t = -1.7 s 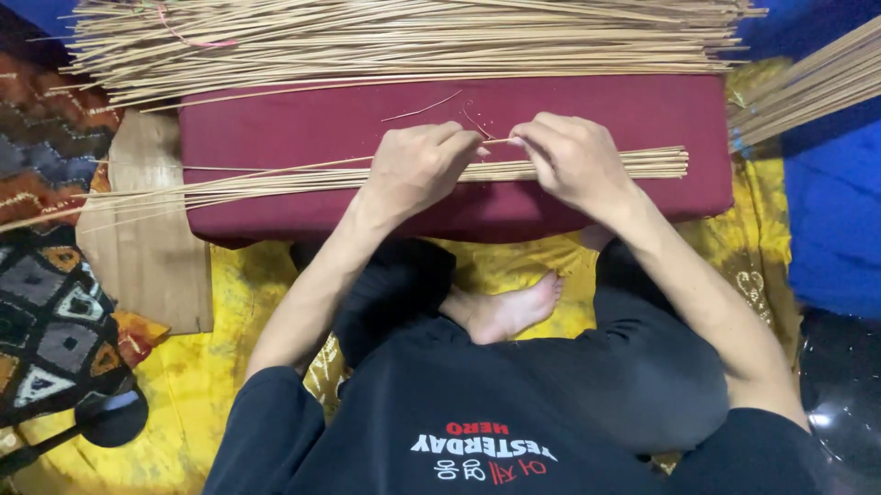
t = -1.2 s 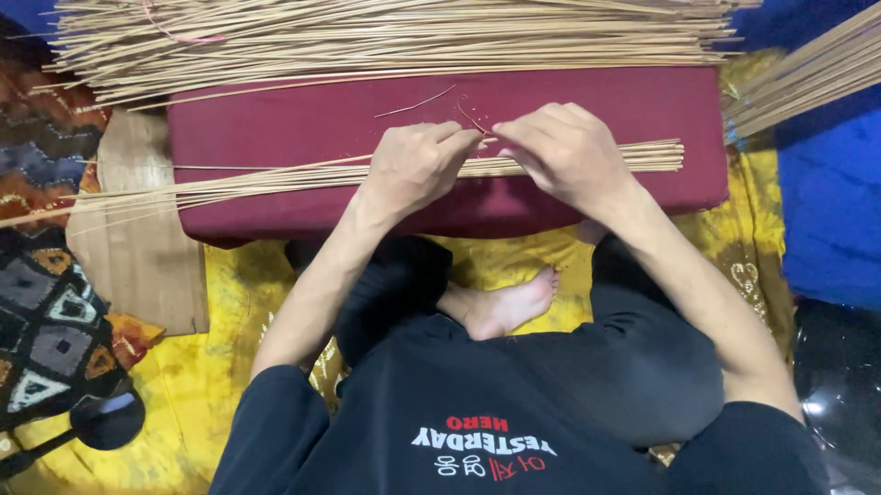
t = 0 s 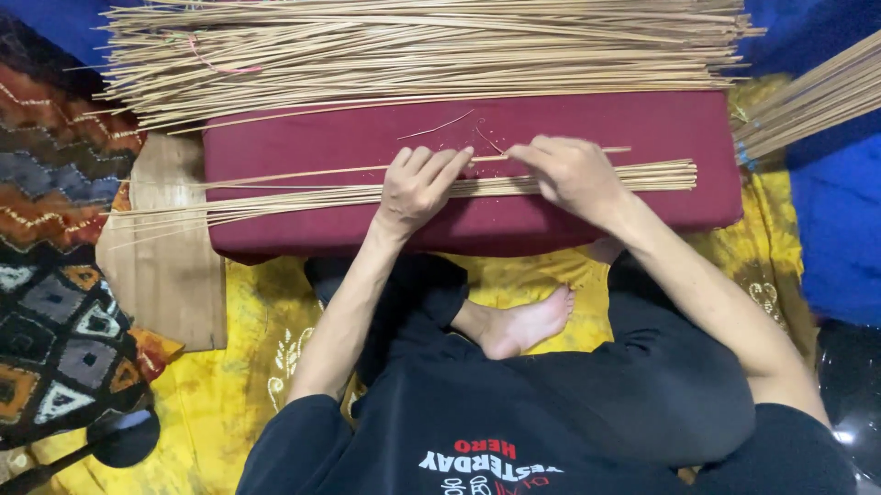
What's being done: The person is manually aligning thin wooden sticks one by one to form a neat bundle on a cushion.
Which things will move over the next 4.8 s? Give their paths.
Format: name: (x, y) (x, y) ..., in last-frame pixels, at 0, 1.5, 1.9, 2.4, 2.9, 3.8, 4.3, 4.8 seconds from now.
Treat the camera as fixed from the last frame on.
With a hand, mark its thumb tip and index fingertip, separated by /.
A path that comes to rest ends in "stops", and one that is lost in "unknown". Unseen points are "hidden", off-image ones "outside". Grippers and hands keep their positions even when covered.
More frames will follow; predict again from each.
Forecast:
thin wooden stick: (317, 172) (408, 165) (458, 163) (511, 161) (539, 159) (534, 164) (529, 169) (538, 162)
left hand: (456, 157)/(473, 149) (467, 164)/(476, 158) (471, 163)/(477, 156) (466, 163)/(475, 156) (470, 162)/(474, 152) (473, 166)/(461, 167) (479, 168)/(457, 172) (466, 182)/(484, 168)
right hand: (532, 158)/(515, 153) (520, 173)/(510, 168) (518, 168)/(504, 167) (535, 161)/(515, 164) (528, 163)/(513, 162) (529, 167)/(511, 157) (525, 172)/(509, 163) (512, 170)/(506, 166)

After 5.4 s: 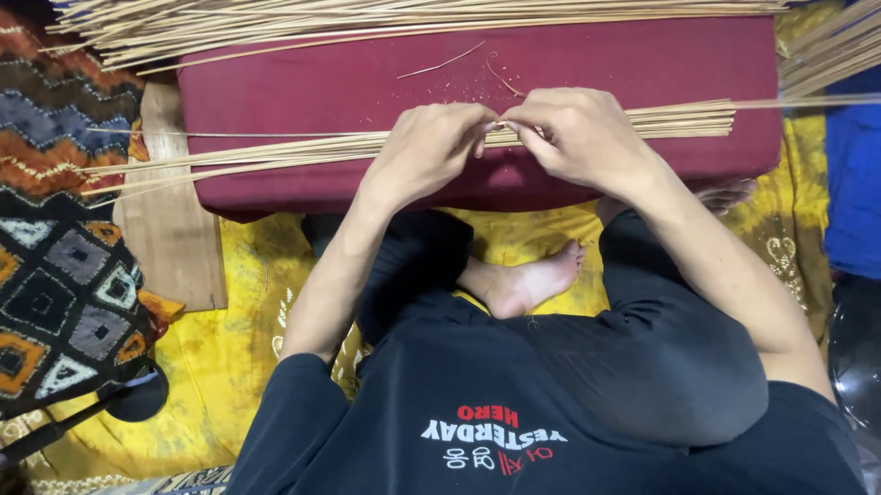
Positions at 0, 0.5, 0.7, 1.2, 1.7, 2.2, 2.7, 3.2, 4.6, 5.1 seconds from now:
thin wooden stick: (564, 117) (562, 117) (564, 118) (578, 131) (601, 132) (605, 137) (613, 139) (626, 144) (664, 158) (675, 181)
left hand: (477, 134)/(489, 130) (482, 133)/(485, 131) (465, 131)/(470, 132) (483, 141)/(483, 140) (475, 133)/(481, 128) (480, 130)/(485, 126) (474, 129)/(482, 128) (489, 132)/(499, 133) (473, 148)/(487, 145) (430, 140)/(443, 141)
right hand: (524, 128)/(511, 122) (520, 127)/(507, 123) (530, 129)/(522, 129) (515, 140)/(507, 135) (524, 138)/(516, 135) (519, 137)/(503, 134) (521, 143)/(503, 136) (521, 145)/(509, 147) (512, 153)/(507, 162) (511, 158)/(501, 170)

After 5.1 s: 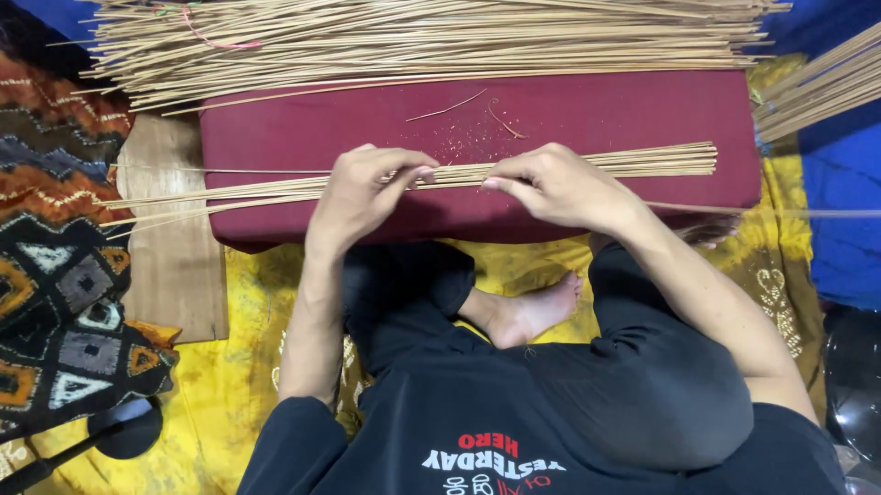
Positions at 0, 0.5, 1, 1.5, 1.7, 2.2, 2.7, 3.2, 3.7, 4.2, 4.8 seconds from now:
thin wooden stick: (654, 205) (651, 202) (606, 176) (570, 190) (534, 149) (503, 151) (475, 165) (449, 168) (428, 169) (424, 185) (360, 176)
left hand: (423, 169)/(435, 169) (344, 133)/(356, 133) (296, 144)/(306, 134) (422, 160)/(432, 157) (336, 142)/(348, 132) (369, 156)/(383, 149) (423, 165)/(435, 160) (362, 164)/(390, 174) (402, 168)/(433, 158) (452, 188)/(467, 165) (433, 174)/(453, 171)
right hand: (499, 184)/(491, 196) (478, 171)/(490, 189) (503, 168)/(505, 179) (489, 181)/(476, 189) (516, 160)/(502, 157) (511, 163)/(495, 153) (506, 171)/(494, 168) (530, 169)/(517, 167) (520, 166)/(504, 161) (496, 185)/(485, 185) (502, 181)/(489, 183)

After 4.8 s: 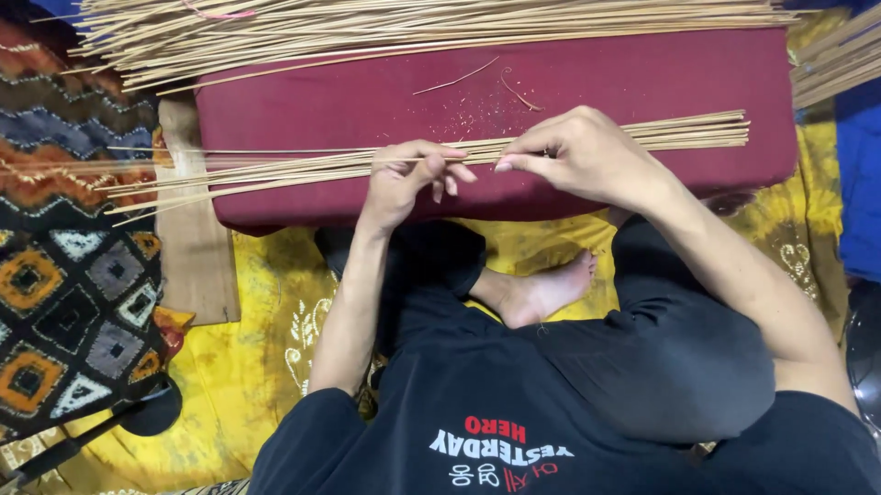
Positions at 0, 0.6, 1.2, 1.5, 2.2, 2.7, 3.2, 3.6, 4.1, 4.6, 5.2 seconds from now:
thin wooden stick: (365, 159) (323, 128) (284, 149) (266, 163) (250, 170) (259, 181) (272, 144) (316, 139) (401, 154) (437, 155) (481, 163)
left hand: (440, 157)/(460, 154) (442, 137)/(459, 133) (452, 138)/(468, 139) (480, 153)/(496, 153) (458, 137)/(478, 137) (469, 143)/(493, 134) (477, 151)/(497, 136) (425, 126)/(455, 123) (430, 150)/(471, 142) (438, 150)/(475, 149) (462, 157)/(496, 160)
right hand: (511, 164)/(498, 166) (532, 152)/(513, 149) (545, 152)/(527, 146) (533, 163)/(515, 159) (581, 126)/(568, 145) (568, 148)/(548, 149) (567, 160)/(547, 142) (579, 139)/(559, 141) (580, 147)/(565, 134) (567, 159)/(547, 157) (559, 174)/(537, 178)

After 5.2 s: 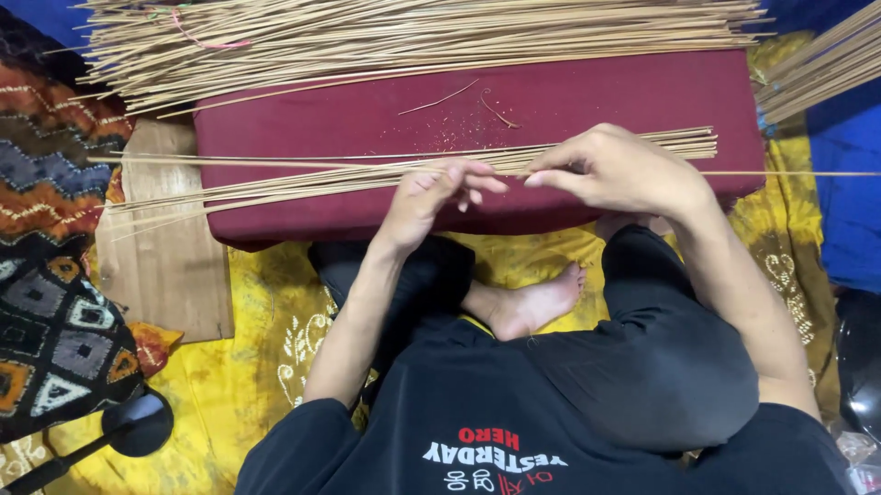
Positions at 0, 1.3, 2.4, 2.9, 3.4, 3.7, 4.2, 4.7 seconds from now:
thin wooden stick: (475, 172) (529, 176) (520, 157) (524, 154) (518, 143) (550, 156) (551, 154) (577, 162)
left hand: (456, 166)/(489, 169) (418, 162)/(455, 169) (443, 149)/(450, 149) (449, 148)/(455, 146) (419, 147)/(441, 146) (447, 166)/(464, 166) (428, 161)/(451, 155) (426, 152)/(443, 149)
right hand: (551, 182)/(530, 186) (552, 183)/(527, 179) (534, 164)/(521, 165) (524, 159)/(515, 158) (523, 150)/(520, 142) (515, 166)/(497, 163) stops

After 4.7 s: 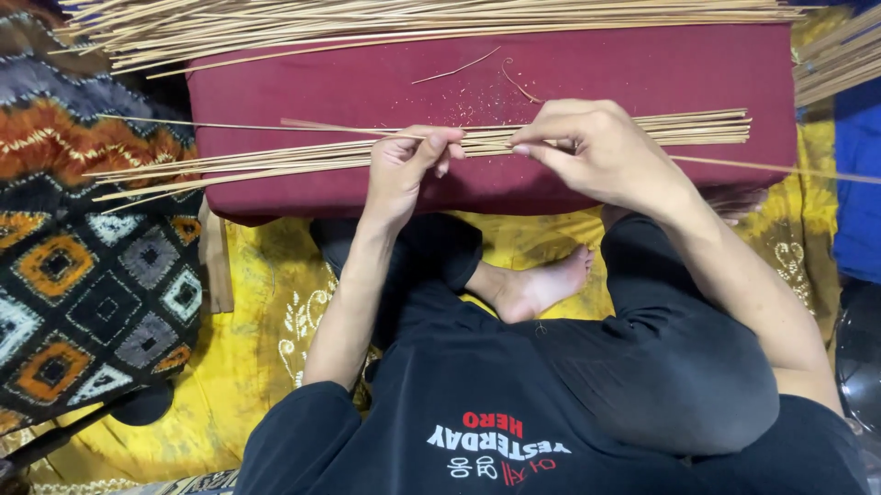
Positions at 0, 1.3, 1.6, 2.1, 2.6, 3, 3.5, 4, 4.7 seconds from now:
thin wooden stick: (599, 150) (651, 159) (658, 167) (646, 158) (629, 150) (617, 145) (600, 149) (582, 133) (481, 124)
left hand: (441, 135)/(458, 132) (455, 160)/(469, 159) (440, 158)/(456, 157) (408, 152)/(439, 154) (401, 155)/(429, 156) (391, 144)/(410, 150) (438, 150)/(449, 135) (458, 154)/(474, 148) (423, 135)/(438, 119)
right hand: (528, 152)/(513, 152) (510, 173)/(493, 174) (503, 170)/(486, 171) (489, 166)/(469, 169) (484, 167)/(463, 168) (491, 160)/(474, 162) (485, 159)/(470, 162) (509, 156)/(492, 157) (552, 126)/(536, 110)

